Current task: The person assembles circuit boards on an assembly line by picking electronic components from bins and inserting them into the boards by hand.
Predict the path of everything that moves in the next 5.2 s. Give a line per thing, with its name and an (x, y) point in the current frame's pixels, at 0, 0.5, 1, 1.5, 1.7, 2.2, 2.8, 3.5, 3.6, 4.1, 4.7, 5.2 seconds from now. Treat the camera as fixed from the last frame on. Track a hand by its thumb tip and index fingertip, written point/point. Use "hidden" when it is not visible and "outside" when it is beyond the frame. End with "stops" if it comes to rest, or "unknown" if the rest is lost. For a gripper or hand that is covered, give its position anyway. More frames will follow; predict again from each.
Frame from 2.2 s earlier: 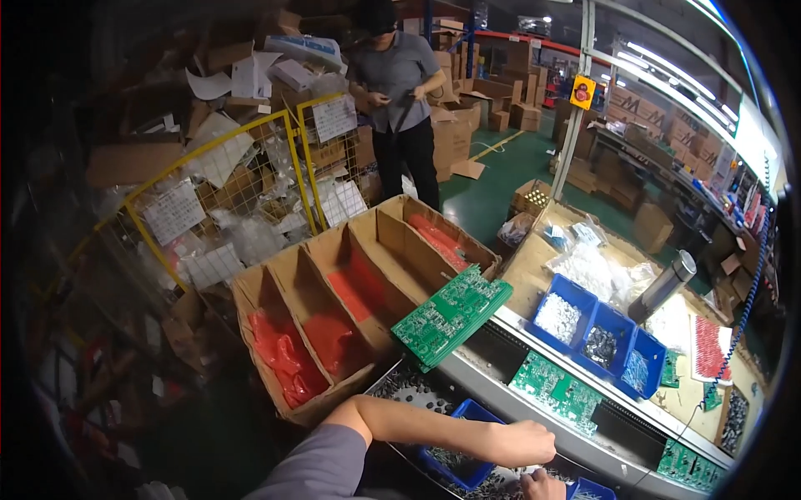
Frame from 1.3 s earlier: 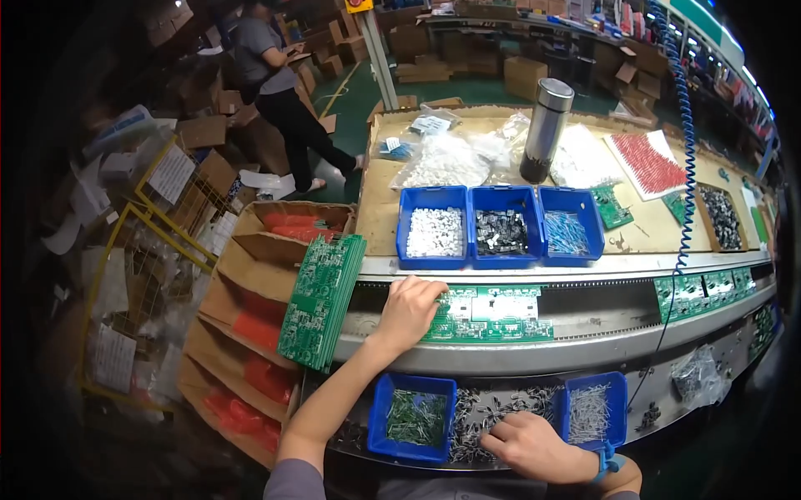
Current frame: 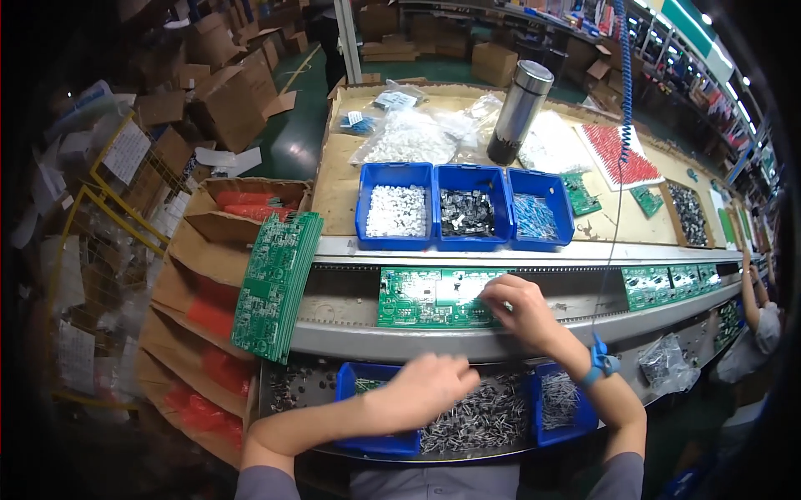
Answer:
small black capacitor: hidden hidden hidden hidden (475, 369) (417, 300) (419, 276) (416, 282) (417, 281) hidden hidden hidden
small black capacitor: hidden hidden hidden hidden hidden hidden hidden hidden hidden (477, 370) (472, 288) (474, 288)
left hand: (455, 388)/(458, 383) (451, 407)/(448, 404) (455, 408)/(450, 407) (459, 409)/(463, 404) (454, 389)/(458, 386) (409, 302)/(412, 298) (403, 290)/(413, 277) (404, 287)/(414, 277) (404, 290)/(414, 279) (454, 427)/(460, 419) (459, 432)/(453, 431) (467, 429)/(470, 424)
right hand: (490, 302)/(484, 297) (483, 291)/(479, 290) (485, 290)/(481, 289) (487, 292)/(481, 289) (486, 293)/(481, 289) (487, 292)/(482, 287) (484, 313)/(480, 298) (472, 394)/(469, 388) (473, 395)/(470, 388) (487, 376)/(480, 368) (484, 291)/(476, 290) (485, 291)/(478, 291)

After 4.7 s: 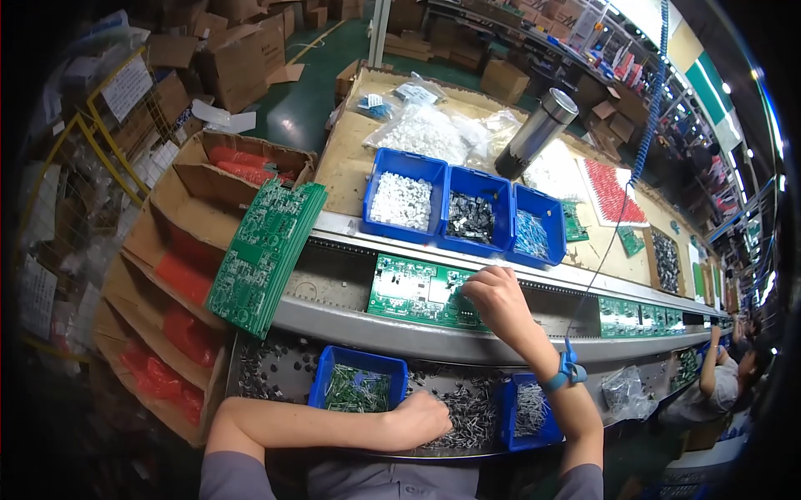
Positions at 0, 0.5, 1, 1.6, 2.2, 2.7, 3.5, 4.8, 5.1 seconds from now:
small black capacitor: hidden hidden (473, 374) (394, 271) (393, 267) (394, 269) (395, 278) hidden hidden
small black capacitor: hidden hidden hidden hidden hidden hidden (488, 305) (471, 292) hidden
left hand: (428, 430)/(422, 429) (438, 428)/(441, 423) (447, 391)/(454, 384) (389, 275)/(394, 266) (384, 273)/(389, 272) (384, 273)/(389, 272) (386, 277)/(387, 275) (433, 419)/(431, 416) (431, 422)/(429, 418)
right hand: (473, 295)/(466, 293) (472, 296)/(467, 294) (469, 296)/(468, 290) (465, 356)/(464, 344) (462, 402)/(455, 396) (461, 401)/(456, 396) (493, 311)/(488, 302) (473, 297)/(471, 291) (474, 335)/(471, 327)

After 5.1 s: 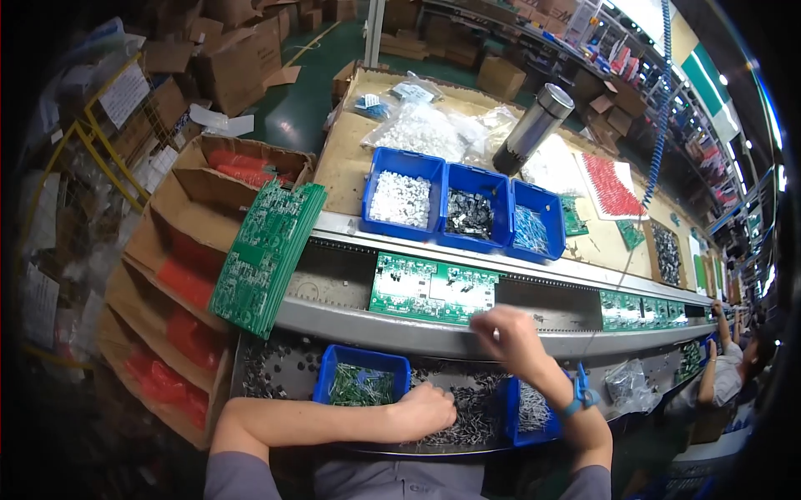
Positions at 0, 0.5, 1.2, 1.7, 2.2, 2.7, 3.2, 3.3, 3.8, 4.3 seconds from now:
small black capacitor: hidden hidden (428, 297) (409, 275) (403, 275) (400, 274) hidden hidden hidden hidden
small black capacitor: hidden hidden hidden hidden hidden hidden (466, 387) (464, 373) (453, 289) (452, 282)
left hand: (435, 419)/(434, 415) (442, 423)/(437, 419) (443, 420)/(441, 415) (447, 418)/(446, 412) (449, 416)/(448, 411) (447, 420)/(443, 416) (436, 397)/(445, 391) (439, 382)/(450, 374) (445, 295)/(449, 289) (443, 284)/(447, 280)
right hand: (477, 331)/(473, 323) (458, 387)/(461, 381) (446, 303)/(437, 298) (418, 275)/(412, 272) (413, 277)/(408, 274) (412, 281)/(406, 275) (535, 396)/(539, 389) (533, 411)/(537, 404) (528, 410)/(529, 406) (534, 411)/(528, 403)

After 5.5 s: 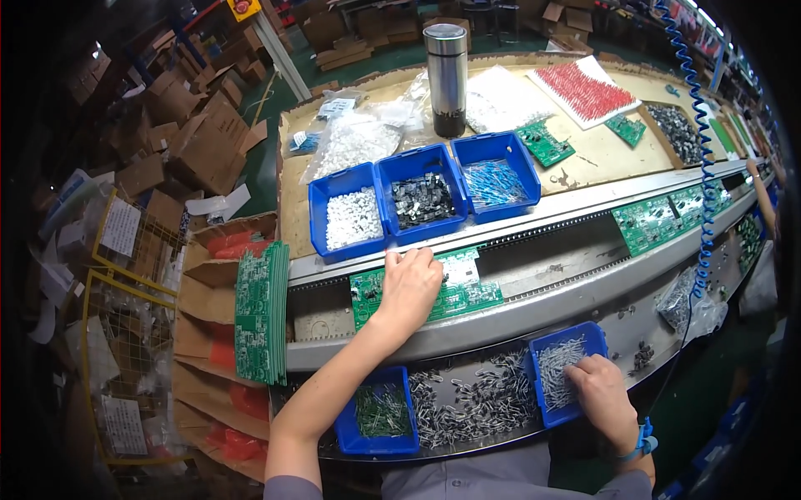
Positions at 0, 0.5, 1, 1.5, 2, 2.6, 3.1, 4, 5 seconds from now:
gray resistor with wire leads: hidden (561, 361) (485, 297) (462, 287) (463, 286) (462, 295) (459, 294) hidden hidden
green resistor with wire leads: hidden hidden hidden hidden hidden (404, 400) (410, 373) (453, 293) (457, 299)
left hand: (434, 277)/(433, 275) (429, 304)/(430, 295) (391, 420)/(392, 402) (393, 411)/(393, 407) (397, 413)/(393, 407) (394, 406)/(399, 402) (403, 384)/(407, 368) (448, 295)/(448, 288) (451, 300)/(449, 297)
right hand: (577, 383)/(571, 375) (572, 363)/(563, 358) (498, 300)/(486, 292) (468, 289)/(463, 281) (468, 287)/(463, 279) (471, 294)/(466, 290) (469, 294)/(464, 291) (572, 386)/(574, 383) (566, 395)/(564, 395)

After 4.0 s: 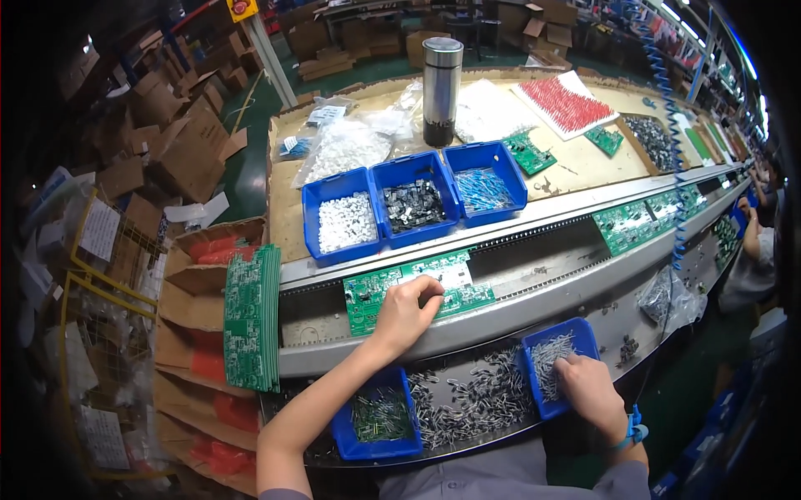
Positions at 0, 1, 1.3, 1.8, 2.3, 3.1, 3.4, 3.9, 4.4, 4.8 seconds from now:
gray resistor with wire leads: hidden hidden hidden hidden (567, 355) (566, 344) (566, 344) (551, 336) (391, 309) (379, 306)
green resistor with wire leads: hidden hidden hidden hidden (392, 401) (375, 313) (374, 313) (382, 315) hidden hidden
left hand: (438, 298)/(437, 291) (441, 302)/(439, 299) (405, 367)/(403, 359) (380, 426)/(377, 420) (379, 405)/(389, 395) (370, 316)/(368, 311) (370, 316)/(368, 311) (373, 319)/(373, 315) (330, 413)/(324, 409) (329, 406)/(318, 397)
right hand: (563, 380)/(564, 377) (558, 389)/(556, 389) (575, 376)/(569, 376) (575, 369)/(574, 373) (578, 363)/(571, 362) (575, 345)/(569, 340) (576, 344)/(572, 342) (556, 334)/(553, 330) (399, 309)/(391, 304) (384, 307)/(378, 301)

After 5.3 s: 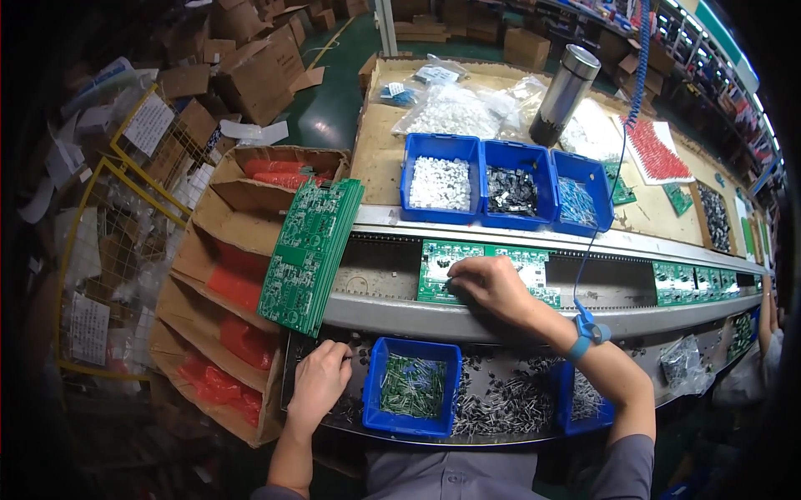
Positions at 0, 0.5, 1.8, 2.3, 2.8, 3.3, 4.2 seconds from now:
small black transistor: hidden (363, 360) (477, 286) (477, 288) (479, 289) (479, 295) hidden
small dark component: hidden hidden hidden hidden (624, 394) (634, 368) (549, 292)
left hand: (346, 361)/(345, 355) (354, 363)/(356, 354) (467, 286)/(473, 281) (467, 288)/(473, 283) (469, 288)/(474, 285) (470, 296)/(475, 292) (464, 355)/(467, 315)
right hand: (456, 280)/(452, 273) (455, 286)/(450, 283) (618, 394)/(625, 388) (615, 397)/(620, 400) (622, 395)/(626, 392) (637, 373)/(638, 365) (554, 294)/(551, 288)

